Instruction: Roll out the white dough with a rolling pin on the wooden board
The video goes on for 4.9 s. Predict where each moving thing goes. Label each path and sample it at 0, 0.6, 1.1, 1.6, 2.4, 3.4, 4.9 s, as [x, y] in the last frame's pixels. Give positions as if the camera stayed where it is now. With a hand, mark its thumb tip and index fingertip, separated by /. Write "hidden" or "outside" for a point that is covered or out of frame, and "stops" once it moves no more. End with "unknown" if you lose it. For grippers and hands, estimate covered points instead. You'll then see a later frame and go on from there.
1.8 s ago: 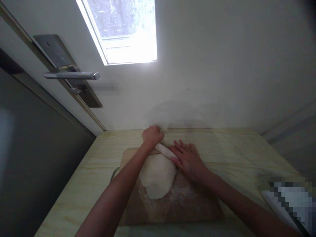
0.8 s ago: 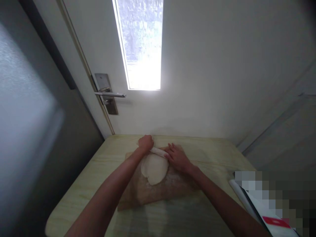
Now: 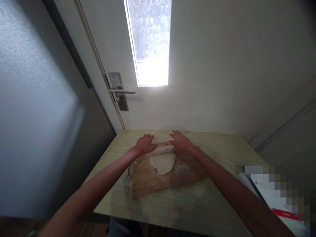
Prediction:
floury wooden rolling pin: [162, 151] [162, 151] [164, 157] [164, 160] [167, 169] [170, 179] [166, 164]
left hand: [155, 146]/[154, 139] [154, 146]/[153, 146] [155, 152]/[156, 148] [156, 161]/[154, 153] [159, 179]/[158, 166] [149, 190]/[158, 180] [165, 144]/[163, 141]
right hand: [170, 142]/[169, 136] [170, 145]/[169, 139] [173, 151]/[170, 146] [175, 155]/[170, 148] [180, 167]/[174, 155] [186, 176]/[182, 172] [166, 177]/[168, 163]

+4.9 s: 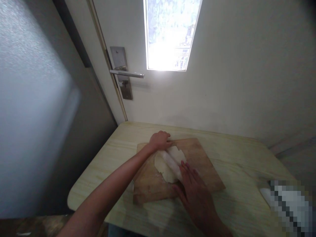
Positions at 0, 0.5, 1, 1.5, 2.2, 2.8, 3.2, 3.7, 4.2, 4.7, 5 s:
floury wooden rolling pin: [174, 167] [168, 170] [161, 177] [160, 178] [176, 157] [175, 161] [172, 167] [171, 176] [170, 186] [168, 188] [172, 164]
left hand: [173, 143]/[170, 138] [166, 146]/[167, 137] [153, 152]/[158, 143] [153, 149]/[156, 143] [168, 144]/[172, 134] [169, 143]/[166, 133] [162, 150]/[163, 142] [155, 161]/[157, 150] [148, 176]/[150, 162] [148, 189]/[153, 176] [157, 171]/[156, 164]
right hand: [174, 185]/[177, 167] [167, 199]/[170, 174] [157, 212]/[156, 188] [170, 208]/[154, 199] [179, 169]/[178, 151] [175, 171]/[177, 154] [169, 180]/[176, 159] [165, 191]/[171, 170] [162, 209]/[168, 184] [187, 194]/[179, 185] [192, 168]/[187, 164]

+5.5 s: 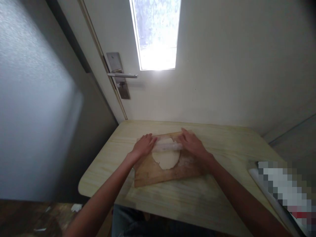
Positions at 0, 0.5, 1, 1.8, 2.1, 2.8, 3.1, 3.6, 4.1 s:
floury wooden rolling pin: [169, 147] [167, 150] [169, 156] [174, 167] [175, 167] [165, 164] [168, 150] [164, 151] [165, 152]
left hand: [156, 139]/[153, 135] [158, 144]/[157, 136] [159, 157]/[159, 144] [163, 180]/[163, 164] [156, 172]/[163, 161] [149, 165]/[150, 163] [161, 159]/[157, 154] [160, 154]/[158, 145] [162, 154]/[158, 142]
right hand: [181, 137]/[181, 130] [183, 141]/[179, 132] [185, 152]/[181, 142] [192, 167]/[187, 156] [192, 168]/[186, 162] [183, 163]/[180, 161] [181, 146]/[181, 144] [166, 133]/[166, 127] [170, 136]/[170, 129]

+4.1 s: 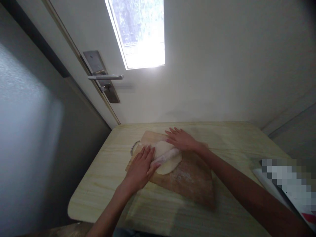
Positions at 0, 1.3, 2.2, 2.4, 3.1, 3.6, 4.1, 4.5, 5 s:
floury wooden rolling pin: [162, 159] [175, 178] [165, 156] [164, 158] [167, 160] [171, 164] [175, 171] [177, 173] [176, 175]
left hand: [158, 163]/[154, 149] [174, 201]/[170, 180] [152, 171]/[156, 158] [161, 164]/[161, 148] [169, 166]/[160, 149] [172, 175]/[164, 155] [187, 194]/[176, 169] [177, 194]/[176, 175] [146, 165]/[148, 157]
right hand: [166, 141]/[166, 132] [187, 167]/[182, 151] [180, 147]/[176, 142] [174, 139]/[170, 131] [173, 143]/[171, 134] [177, 146]/[172, 139] [186, 155]/[180, 145] [189, 163]/[183, 152] [195, 176]/[192, 166]

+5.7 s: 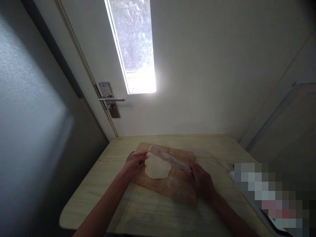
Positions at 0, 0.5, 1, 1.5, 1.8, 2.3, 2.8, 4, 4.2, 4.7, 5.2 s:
floury wooden rolling pin: [173, 161] [179, 156] [189, 150] [186, 151] [180, 156] [180, 156] [166, 163] [164, 187] [162, 179] [160, 164] [159, 166]
flat white dough: [158, 165] [158, 163] [153, 149] [160, 167] stops
left hand: [149, 157]/[149, 154] [154, 158]/[148, 153] [155, 153]/[157, 142] [170, 182]/[172, 163] [173, 176]/[171, 160] [173, 207]/[171, 178] [142, 169]/[144, 155] [154, 191]/[152, 172] [153, 172]/[149, 158] [150, 149]/[148, 149] [152, 151]/[150, 147]
right hand: [188, 172]/[187, 170] [191, 170]/[190, 166] [197, 166]/[197, 164] [194, 165]/[194, 166] [190, 167]/[191, 166] [190, 168]/[190, 167] [179, 169]/[182, 166] [177, 193]/[175, 172] [172, 176]/[171, 161] [167, 152]/[169, 145] [169, 157]/[168, 150]

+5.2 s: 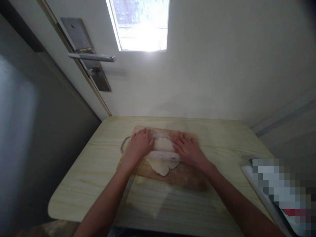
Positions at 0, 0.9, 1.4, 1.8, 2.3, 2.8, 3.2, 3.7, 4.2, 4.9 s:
floury wooden rolling pin: [162, 155] [162, 174] [162, 177] [156, 159] [157, 155] [156, 164] [155, 169] [147, 143] [148, 143] [147, 146]
left hand: [154, 138]/[151, 132] [153, 169]/[150, 152] [146, 183]/[148, 172] [148, 164]/[144, 148] [144, 148]/[143, 135] [142, 163]/[145, 147] [146, 174]/[145, 161] [137, 158]/[135, 154] stops
right hand: [174, 146]/[172, 136] [176, 180]/[172, 163] [181, 176]/[177, 169] [168, 155]/[165, 144] [171, 145]/[167, 134] [173, 163]/[171, 150] [175, 174]/[171, 158] [173, 167]/[179, 145] [164, 170]/[166, 148] [169, 163]/[167, 147]

